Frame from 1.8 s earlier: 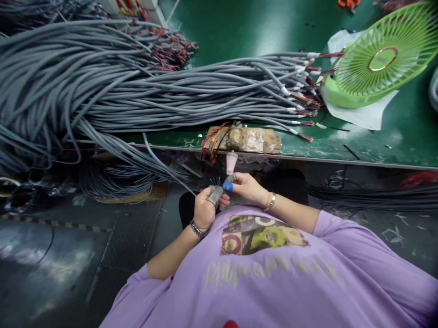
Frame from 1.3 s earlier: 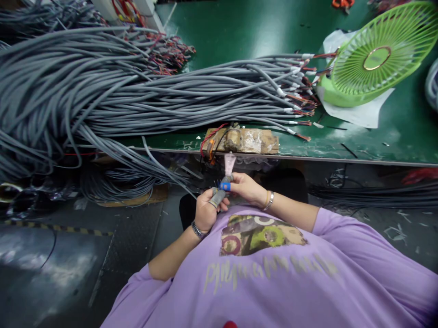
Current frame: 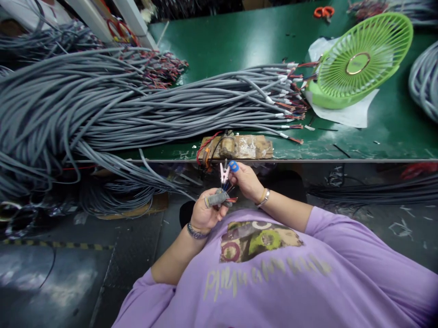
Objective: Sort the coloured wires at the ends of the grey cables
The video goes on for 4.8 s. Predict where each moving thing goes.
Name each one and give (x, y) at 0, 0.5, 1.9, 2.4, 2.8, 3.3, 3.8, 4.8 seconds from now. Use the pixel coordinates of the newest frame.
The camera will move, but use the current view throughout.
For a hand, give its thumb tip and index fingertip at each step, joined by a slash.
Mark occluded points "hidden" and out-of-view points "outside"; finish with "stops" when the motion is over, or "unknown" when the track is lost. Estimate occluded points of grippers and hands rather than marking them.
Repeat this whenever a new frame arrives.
right hand: (230, 162)/(228, 174) (229, 156)/(220, 171) (231, 154)/(220, 170) (226, 166)/(223, 174) (230, 163)/(225, 174) (227, 154)/(220, 169) stops

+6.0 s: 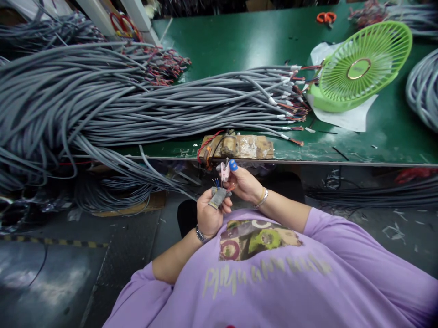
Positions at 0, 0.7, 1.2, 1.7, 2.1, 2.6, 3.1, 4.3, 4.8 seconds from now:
bunch of grey cables with coloured wire ends: (218, 190) (215, 195) (227, 200) (223, 192) (225, 195) (219, 194) (216, 194) (214, 193) (213, 192)
left hand: (224, 190)/(226, 195) (220, 196)/(224, 202) (240, 203)/(237, 209) (229, 191)/(231, 196) (235, 200)/(236, 208) (224, 195)/(228, 199) (221, 194)/(225, 201) (217, 193)/(221, 198) (217, 193)/(221, 198)
right hand: (230, 159)/(222, 172) (231, 168)/(224, 180) (227, 197)/(230, 195) (231, 191)/(232, 188) (223, 193)/(228, 193) (227, 187)/(232, 190) (224, 191)/(228, 191) (229, 193)/(228, 190) (230, 189)/(232, 190)

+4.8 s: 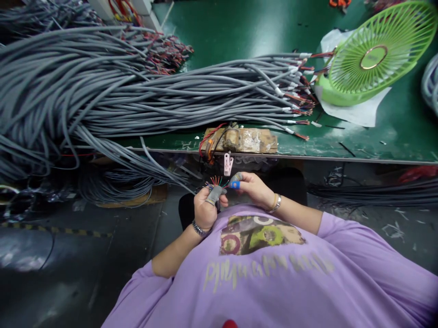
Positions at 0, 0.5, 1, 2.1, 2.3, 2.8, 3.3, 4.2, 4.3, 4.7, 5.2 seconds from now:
left hand: (219, 187)/(222, 192) (227, 186)/(228, 193) (226, 184)/(227, 191) (226, 184)/(228, 190) stops
right hand: (232, 183)/(234, 184) (231, 157)/(225, 172) (232, 148)/(224, 164) (230, 155)/(226, 166) (230, 152)/(223, 164) (234, 148)/(223, 163) (232, 155)/(226, 166) (232, 153)/(224, 164) (231, 156)/(225, 164) (230, 154)/(224, 165) (227, 151)/(222, 161)

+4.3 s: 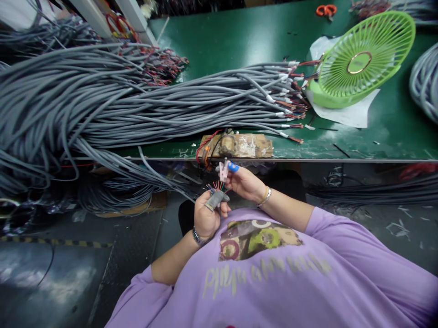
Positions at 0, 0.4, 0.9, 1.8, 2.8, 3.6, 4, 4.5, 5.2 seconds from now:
right hand: (227, 162)/(222, 170) (226, 160)/(220, 171) (223, 157)/(219, 167) (228, 156)/(219, 169) (224, 162)/(221, 171) (227, 165)/(220, 177) (222, 187)/(225, 188) stops

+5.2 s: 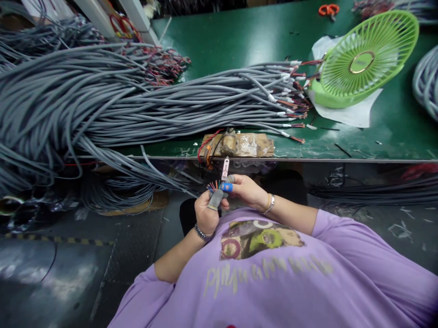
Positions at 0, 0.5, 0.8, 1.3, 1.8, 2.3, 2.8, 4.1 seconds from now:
left hand: (220, 190)/(224, 200) (219, 189)/(224, 195) (219, 186)/(224, 191) (220, 189)/(223, 194) (216, 190)/(218, 187) stops
right hand: (223, 187)/(227, 189) (228, 166)/(226, 176) (230, 157)/(223, 173) (232, 153)/(221, 171) (227, 161)/(222, 171) (228, 161)/(230, 173) (230, 154)/(223, 169) (228, 158)/(220, 171)

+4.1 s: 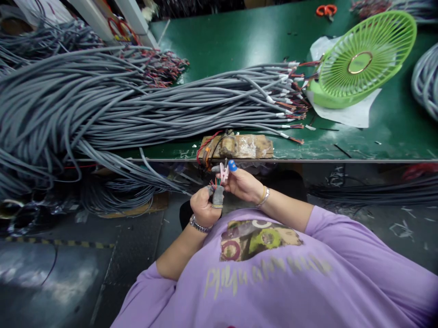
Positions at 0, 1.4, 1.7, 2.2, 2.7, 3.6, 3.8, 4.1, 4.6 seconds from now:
bunch of grey cables with coloured wire ends: (216, 188) (91, 166) (91, 166) (91, 166) (91, 166) (91, 166) (91, 166) hidden hidden
bunch of grey cables with coloured wire ends: hidden hidden hidden hidden hidden (221, 124) (204, 104) outside (293, 173)
left hand: (218, 192)/(220, 190) (189, 167)/(189, 160) (191, 146)/(193, 133) (178, 146)/(176, 128) (181, 137)/(184, 123) (205, 134)/(209, 124) (196, 112)/(195, 101) outside/(132, 5) (264, 179)/(269, 166)
right hand: (227, 160)/(220, 173) (276, 145)/(271, 144) (275, 145)/(270, 143) (274, 146)/(269, 145) (272, 146)/(267, 147) (274, 146)/(268, 145) (274, 146)/(269, 147) (274, 146)/(270, 147) (273, 146)/(268, 144)

